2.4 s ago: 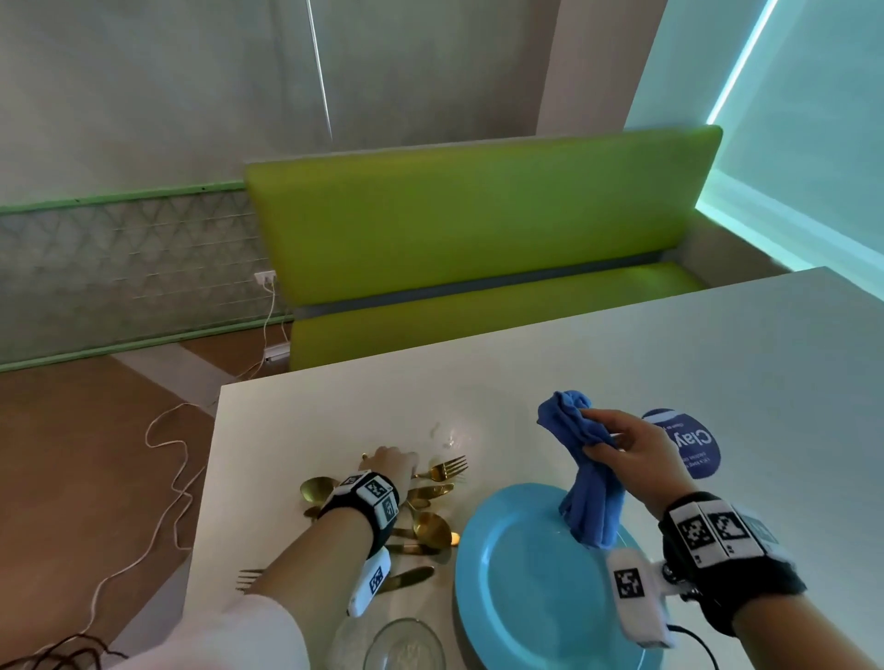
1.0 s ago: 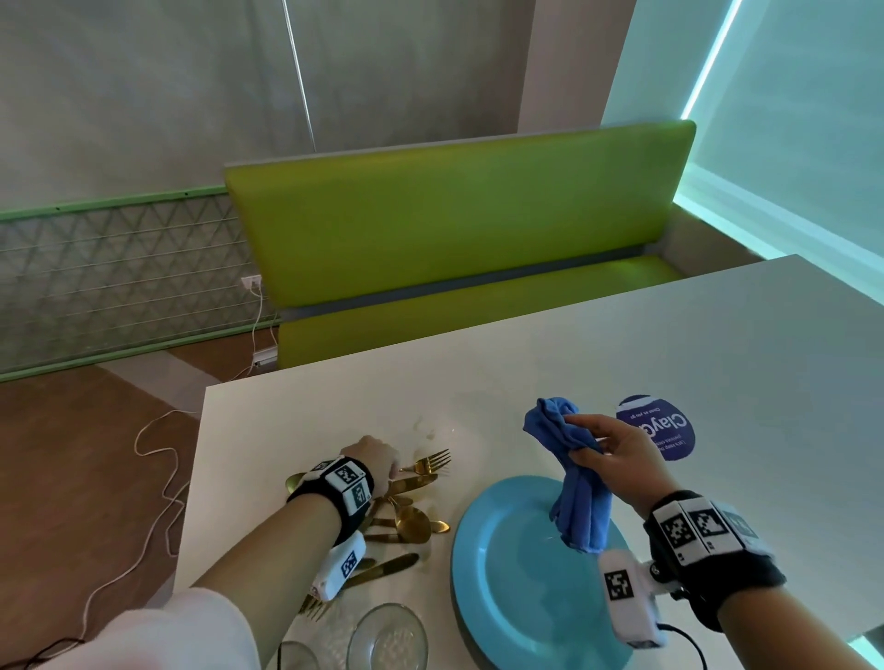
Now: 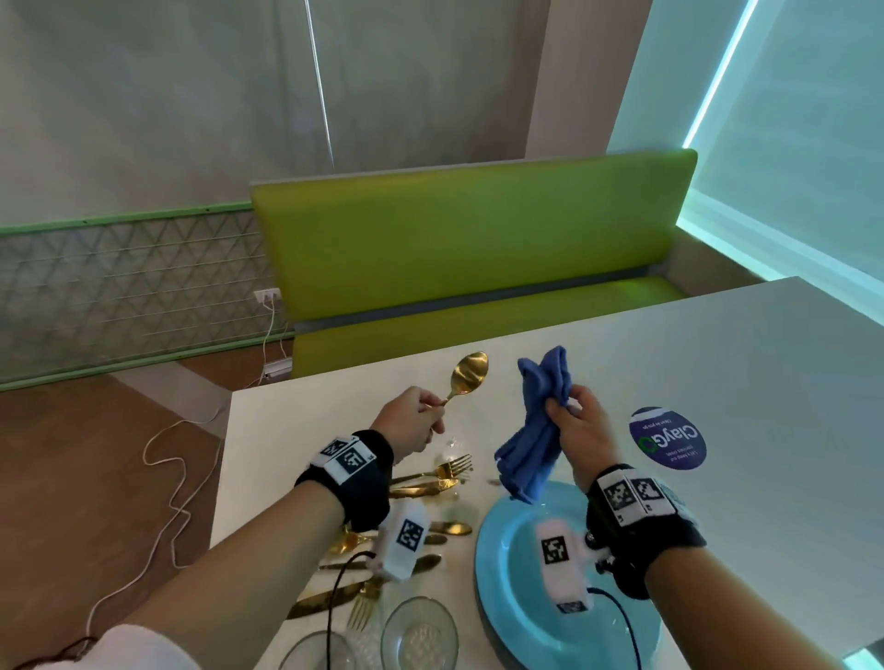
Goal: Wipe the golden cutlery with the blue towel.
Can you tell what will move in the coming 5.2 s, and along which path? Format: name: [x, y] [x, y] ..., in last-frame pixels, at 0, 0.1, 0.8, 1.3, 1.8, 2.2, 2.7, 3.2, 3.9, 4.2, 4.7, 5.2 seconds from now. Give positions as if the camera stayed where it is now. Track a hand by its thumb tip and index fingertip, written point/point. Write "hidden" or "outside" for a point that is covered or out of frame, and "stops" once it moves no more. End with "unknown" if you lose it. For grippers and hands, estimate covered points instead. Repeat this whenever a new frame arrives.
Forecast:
blue towel: [536, 426] [520, 402] [503, 413] [520, 371] [489, 402] [468, 404] [454, 414] [443, 402] [486, 401] [517, 409] [540, 421] [523, 428]
golden spoon: [442, 402] [456, 400] [476, 420] [488, 397] [479, 365] [448, 370] [429, 378] [421, 371] [375, 389] [387, 413] [380, 407] [374, 406]
left hand: [439, 404]/[442, 405] [452, 403]/[461, 406] [468, 415]/[479, 421] [484, 405]/[494, 427] [477, 426]/[485, 436] [444, 372]/[447, 377] [430, 378]/[433, 380] [423, 373]/[421, 372] [386, 383]/[376, 383] [392, 423]/[388, 419] [383, 413]/[375, 410] [409, 481]/[406, 475]
right hand: [548, 401]/[545, 393] [539, 375]/[532, 365] [492, 370]/[495, 383] [510, 340]/[512, 352] [474, 389]/[482, 397] [446, 402]/[463, 400] [441, 416]/[451, 408] [433, 401]/[442, 394] [475, 387]/[485, 381] [504, 398]/[510, 395] [528, 408]/[530, 403] [508, 412]/[515, 419]

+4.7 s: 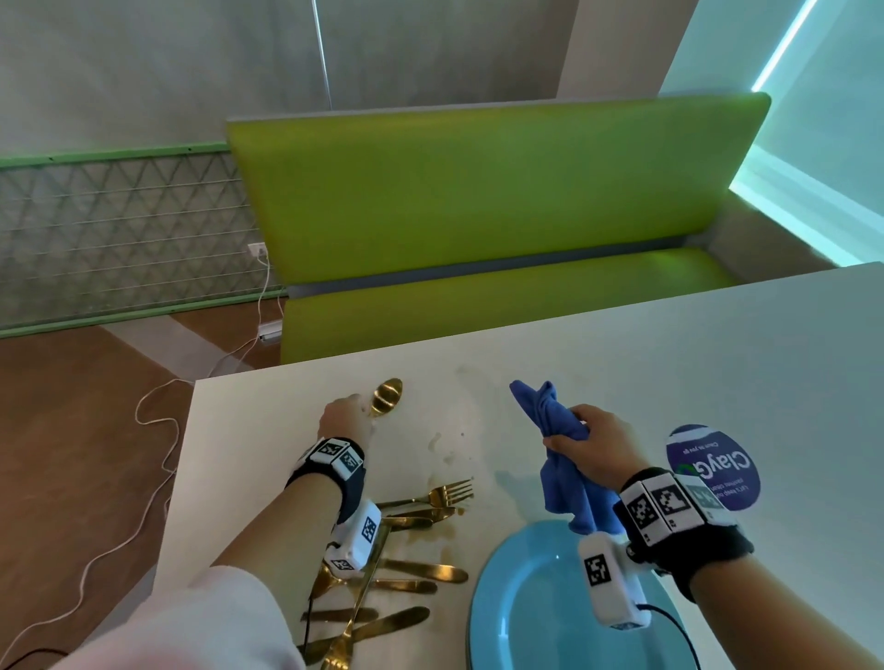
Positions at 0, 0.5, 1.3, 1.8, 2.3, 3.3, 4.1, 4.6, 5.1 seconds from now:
blue towel: [564, 456] [543, 470] [515, 411] [609, 377] [600, 404] [484, 492] [577, 476] [549, 482] [524, 463]
golden fork: [409, 501] [403, 510] [501, 414] [512, 453] [650, 451] [341, 376] [326, 415] [311, 436] [311, 436]
golden spoon: [389, 524] [389, 524] [389, 524] [389, 524] [389, 524] [389, 524] [389, 524] [341, 540] [362, 445]
left hand: [371, 419]/[361, 415] [396, 510]/[394, 499] [489, 396]/[485, 403] [500, 401]/[497, 415] [556, 437]/[561, 458] [372, 350]/[370, 360] [343, 411]/[331, 415] [367, 542]/[366, 521] [397, 411]/[385, 409]
right hand: [549, 438]/[552, 431] [524, 444]/[533, 458] [508, 384]/[506, 380] [627, 330]/[624, 350] [581, 344]/[579, 370] [455, 483]/[477, 472] [548, 453]/[565, 463] [512, 456]/[530, 462] [535, 410]/[514, 421]

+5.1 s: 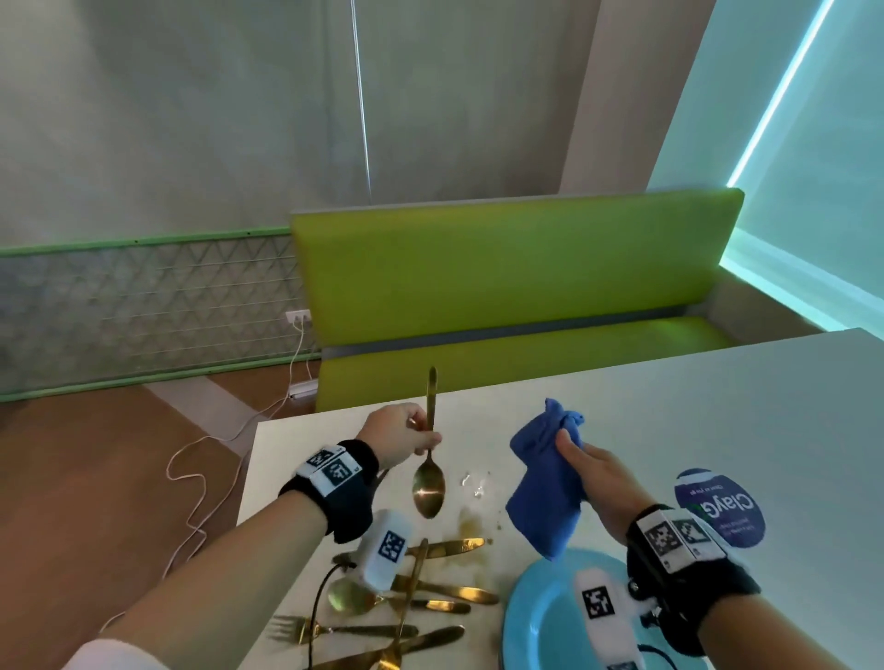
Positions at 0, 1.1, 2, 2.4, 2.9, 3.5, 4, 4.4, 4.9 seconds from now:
blue towel: [546, 478] [555, 469] [525, 492] [564, 475] [578, 433] [489, 484] [521, 525] [562, 516] [546, 509]
golden spoon: [430, 442] [476, 404] [475, 408] [503, 453] [486, 452] [470, 437] [364, 387] [380, 443] [396, 435]
left hand: [441, 436]/[431, 434] [477, 407]/[468, 405] [483, 397]/[474, 403] [504, 430]/[500, 413] [496, 431]/[495, 432] [470, 435]/[475, 426] [365, 374]/[372, 382] [381, 442]/[365, 448] [411, 450]/[404, 445]
right hand: [553, 433]/[536, 444] [553, 414]/[573, 395] [523, 447]/[546, 464] [543, 440]/[564, 445] [577, 398]/[601, 418] [470, 448]/[476, 463] [489, 497]/[506, 509] [532, 487]/[549, 491] [518, 484]/[540, 488]

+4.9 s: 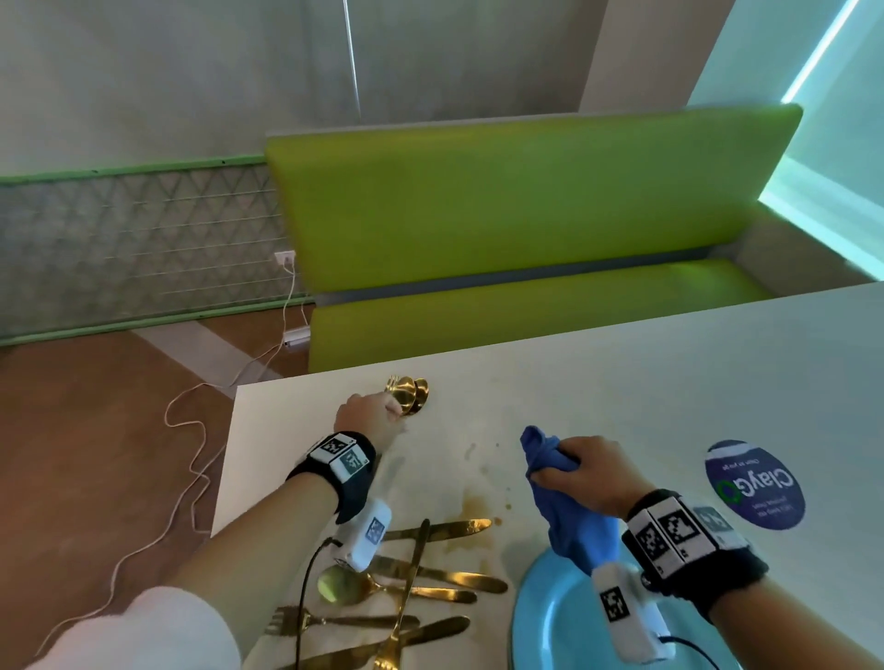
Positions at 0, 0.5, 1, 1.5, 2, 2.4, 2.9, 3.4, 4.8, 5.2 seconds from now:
blue towel: [566, 504] [557, 541] [591, 505] [519, 440] [562, 445] [550, 478] [587, 448] [556, 501] [555, 450] [566, 448]
golden spoon: [387, 421] [378, 457] stops
golden fork: [405, 595] [397, 619] [435, 519] [496, 462] [516, 485] [526, 453] [598, 427] [562, 471] [543, 446] [497, 441]
left hand: [407, 423]/[400, 416] [397, 596]/[411, 597] [438, 528]/[437, 513] [514, 464]/[496, 456] [541, 487]/[524, 480] [537, 449]/[524, 445] [571, 452]/[556, 418] [533, 390]/[526, 401] [530, 411]/[535, 423] [500, 392]/[502, 410]
right hand: [533, 471]/[560, 480] [526, 503]/[555, 517] [596, 483]/[602, 495] [510, 411]/[503, 426] [540, 377]/[564, 399] [543, 409]/[577, 456] [571, 374]/[569, 407] [521, 430]/[536, 450] [551, 428]/[565, 410] [576, 381]/[576, 390]

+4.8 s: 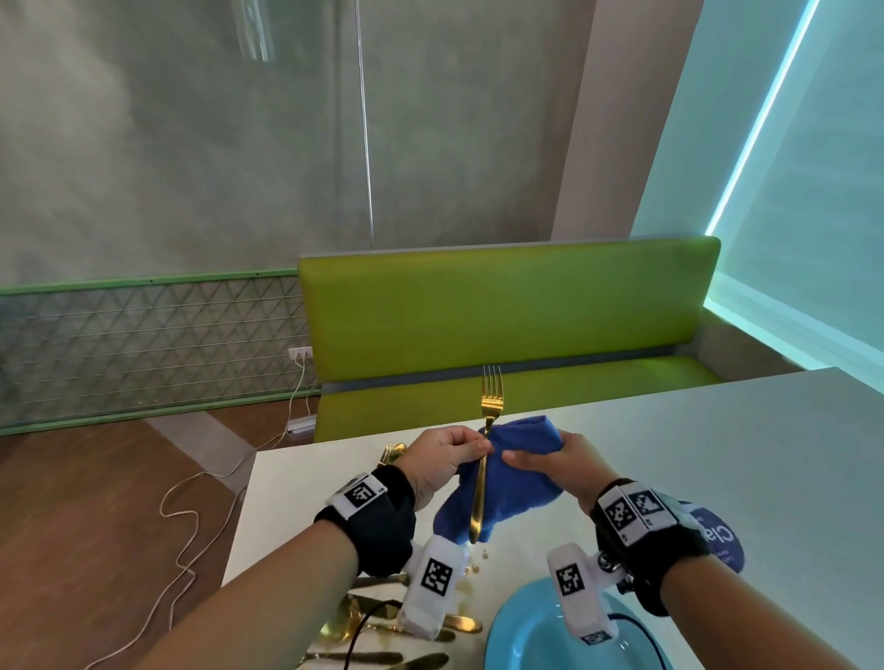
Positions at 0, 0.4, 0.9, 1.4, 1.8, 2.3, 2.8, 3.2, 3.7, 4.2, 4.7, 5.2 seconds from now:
blue towel: [506, 475] [515, 475] [477, 426] [499, 433] [479, 465] [495, 499] [551, 502] [542, 496] [542, 512] [484, 514] [454, 541] [490, 532]
golden fork: [485, 452] [446, 450] [454, 458] [442, 477] [422, 430] [365, 419] [383, 452] [370, 471] stops
golden spoon: [383, 627] [383, 627] [383, 627] [383, 627] [383, 627] [383, 627] [383, 627] [383, 627] [384, 627] [412, 486] [430, 457] [448, 480]
left hand: [487, 445]/[488, 450] [467, 434]/[467, 444] [481, 457]/[485, 453] [478, 476]/[481, 484] [454, 438]/[451, 443] [380, 427]/[380, 435] [382, 480]/[376, 489] [407, 526]/[405, 516] [376, 623]/[377, 618] [423, 489]/[415, 488] [441, 467]/[432, 469] [424, 453]/[408, 405]
right hand: [502, 457]/[513, 446] [519, 424]/[521, 432] [504, 417]/[487, 407] [497, 409]/[501, 410] [476, 444]/[472, 450] [484, 492]/[492, 493] [542, 490]/[543, 487] [534, 482]/[536, 481] [533, 495]/[537, 499] [484, 485]/[478, 499] [424, 498]/[437, 512] [459, 510]/[473, 506]

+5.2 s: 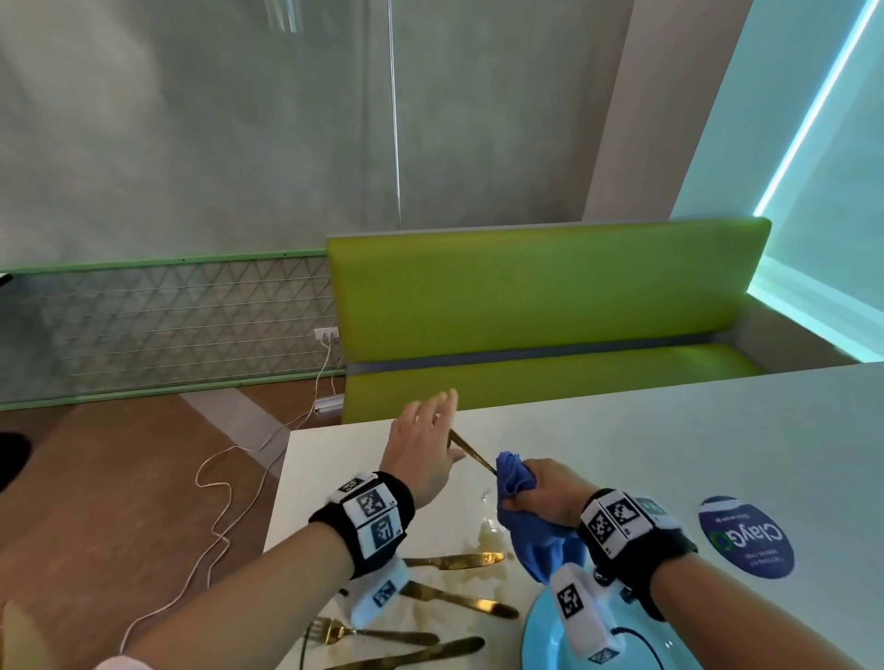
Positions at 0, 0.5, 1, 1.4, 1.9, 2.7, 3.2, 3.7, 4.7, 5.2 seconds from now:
blue towel: [533, 522] [560, 448] [520, 444] [523, 481] [511, 522] [581, 516] [544, 523] [563, 527] [486, 504] [541, 481]
golden spoon: [490, 468] [480, 458] [521, 422] [507, 424] [472, 447] [431, 466] [425, 484] stops
golden fork: [372, 634] [372, 634] [372, 634] [372, 634] [372, 634] [372, 634] [372, 634] [386, 574] [462, 448] [489, 460]
left hand: [464, 439]/[447, 390] [466, 461]/[471, 483] [515, 470]/[523, 490] [503, 486]/[507, 495] [471, 437]/[469, 449] [428, 480]/[411, 475] [379, 629]/[382, 597] [397, 589]/[406, 579] [469, 444]/[463, 441] [456, 455]/[453, 458]
right hand: [500, 499]/[516, 496] [542, 421]/[558, 437] [514, 403]/[515, 424] [502, 443]/[512, 467] [484, 502]/[502, 513] [559, 492]/[582, 508] [520, 496]/[542, 515] [538, 485]/[562, 516] [482, 498]/[482, 501] [520, 458]/[542, 467]

